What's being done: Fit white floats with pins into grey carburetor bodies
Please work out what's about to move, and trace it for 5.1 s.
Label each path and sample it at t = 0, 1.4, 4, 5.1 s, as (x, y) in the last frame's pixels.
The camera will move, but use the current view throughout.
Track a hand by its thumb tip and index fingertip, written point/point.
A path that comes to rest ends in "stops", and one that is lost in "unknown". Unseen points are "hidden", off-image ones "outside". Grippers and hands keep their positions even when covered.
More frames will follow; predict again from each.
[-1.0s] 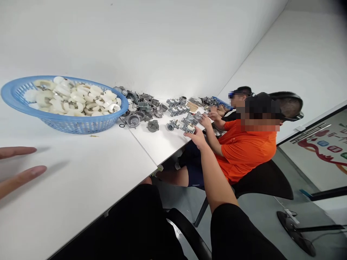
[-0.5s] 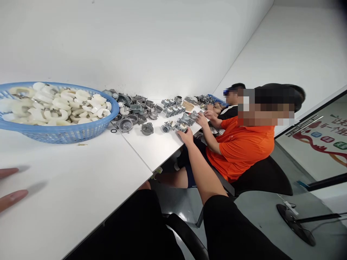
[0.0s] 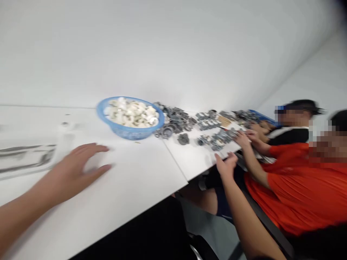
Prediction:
left hand: (109, 164)/(107, 152) (24, 169)/(14, 171) unknown
right hand: (214, 151)/(228, 150) (63, 176)/(59, 177) (84, 138)/(102, 145) (90, 140)/(104, 148)

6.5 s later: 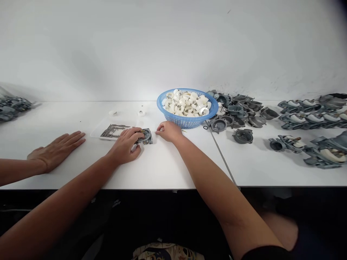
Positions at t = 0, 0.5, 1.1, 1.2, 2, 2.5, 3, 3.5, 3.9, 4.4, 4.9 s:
grey carburetor body: (144, 136) (140, 138) (137, 140) stops
white plastic float: hidden hidden hidden hidden (180, 109) (137, 131) (136, 130) (135, 135) (133, 132) (129, 133) (127, 133)
left hand: (139, 144)/(144, 138) (148, 147)/(139, 128) (111, 124)/(99, 120) (106, 123)/(96, 118) (115, 123)/(104, 116) (135, 137)/(130, 124) (132, 134)/(132, 121) (136, 139)/(133, 129) (134, 135)/(127, 131) stops
right hand: (156, 132)/(158, 132) (154, 117)/(157, 132) (178, 99)/(182, 104) (176, 103)/(182, 113) (172, 108)/(174, 109) (145, 128)/(140, 131) (145, 127)/(137, 131) (140, 130)/(131, 135) (140, 130)/(130, 130) (134, 134)/(128, 133) (138, 131)/(129, 134)

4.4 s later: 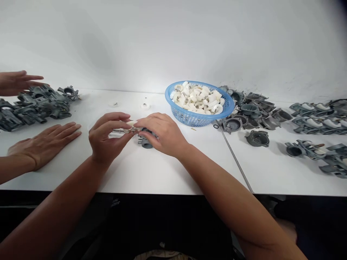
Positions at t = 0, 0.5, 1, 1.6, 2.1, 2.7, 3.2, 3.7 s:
white plastic float: (137, 129) (134, 129) (135, 127) (136, 122) (145, 124) (148, 130) stops
left hand: (139, 131)/(131, 129) (138, 131)/(133, 127) (142, 136)/(133, 121) (139, 132)/(134, 113) (143, 133)/(143, 119) (146, 137)/(146, 124) (146, 140)/(148, 123) (148, 142)/(147, 126)
right hand: (142, 132)/(135, 129) (148, 128)/(137, 131) (146, 127)/(138, 129) (148, 126)/(138, 126) (154, 127)/(149, 127) (157, 132)/(147, 125) (152, 136)/(147, 126) (151, 144)/(147, 103)

